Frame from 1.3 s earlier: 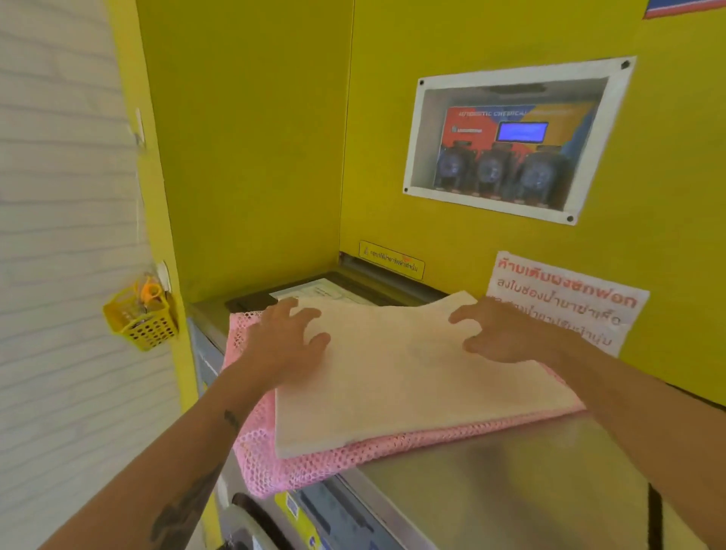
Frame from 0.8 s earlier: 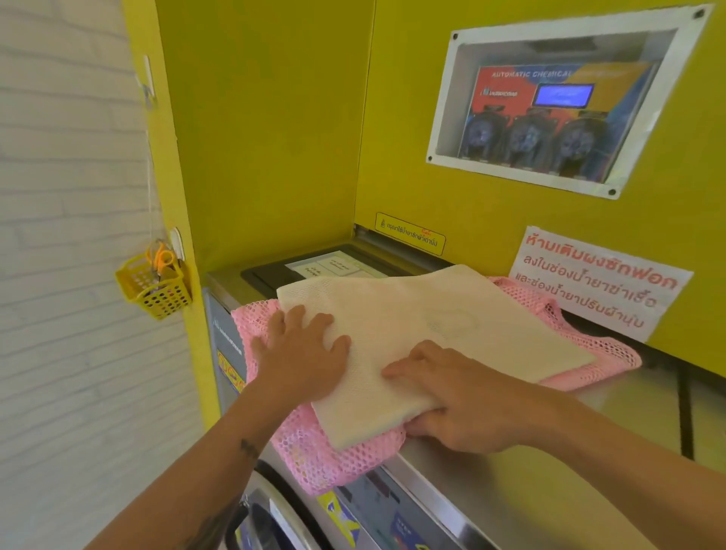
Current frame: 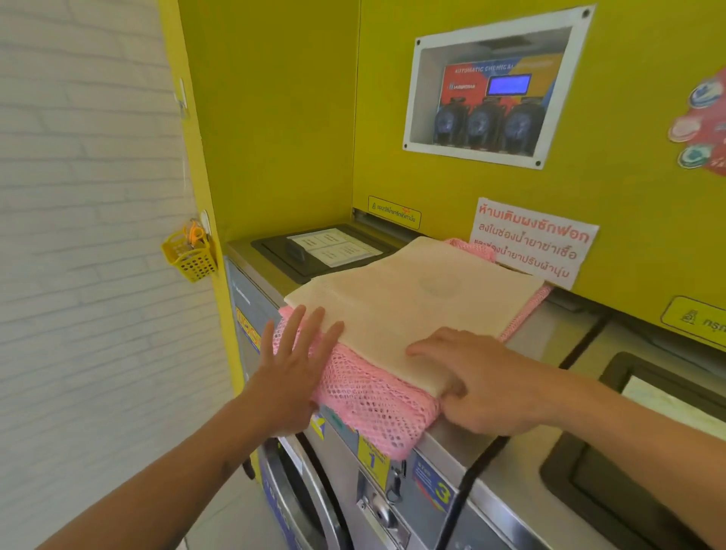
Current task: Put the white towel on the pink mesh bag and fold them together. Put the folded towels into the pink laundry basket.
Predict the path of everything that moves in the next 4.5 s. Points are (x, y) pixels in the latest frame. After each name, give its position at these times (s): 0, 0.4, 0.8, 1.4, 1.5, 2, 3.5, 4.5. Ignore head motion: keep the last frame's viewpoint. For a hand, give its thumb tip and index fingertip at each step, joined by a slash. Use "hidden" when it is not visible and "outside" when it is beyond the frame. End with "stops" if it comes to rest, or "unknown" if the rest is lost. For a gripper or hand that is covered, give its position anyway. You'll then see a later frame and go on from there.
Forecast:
white towel: (414, 308) (432, 323) (469, 340) hidden hidden hidden (350, 483) outside
pink mesh bag: (374, 399) (392, 413) (456, 415) (445, 312) (441, 302) (438, 322) (308, 416) outside
left hand: (318, 398)/(337, 320) (335, 391)/(355, 351) (392, 427)/(405, 401) (409, 243)/(436, 210) (405, 230)/(429, 197) (424, 287)/(416, 267) (240, 423)/(238, 375) outside
right hand: (428, 409)/(401, 354) (430, 450)/(420, 382) (555, 426)/(527, 418) (516, 267)/(506, 211) (507, 251)/(498, 199) (474, 285)/(462, 260) (351, 369)/(316, 327) outside

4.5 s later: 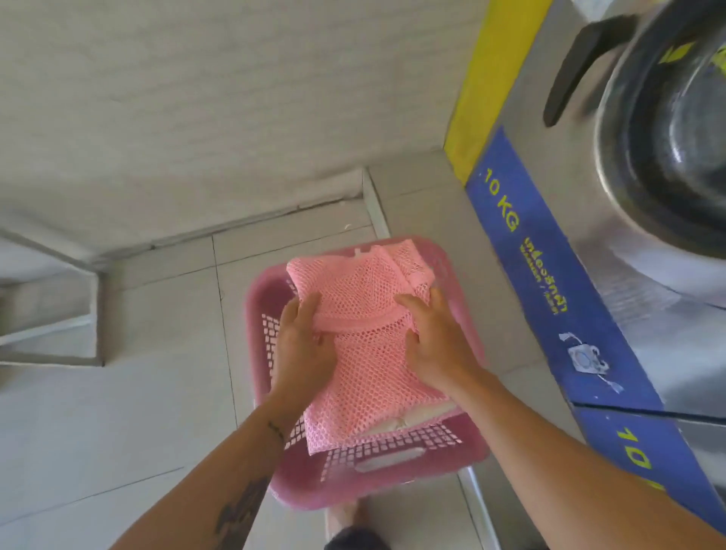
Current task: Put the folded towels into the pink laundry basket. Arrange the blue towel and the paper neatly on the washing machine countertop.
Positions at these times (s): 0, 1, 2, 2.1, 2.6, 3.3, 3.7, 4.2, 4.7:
pink mesh bag: (365, 346) (371, 405) hidden hidden hidden hidden hidden hidden hidden
left hand: (323, 329)/(318, 288) (358, 321)/(384, 303) unknown
right hand: (414, 329)/(397, 292) (496, 354)/(482, 315) unknown

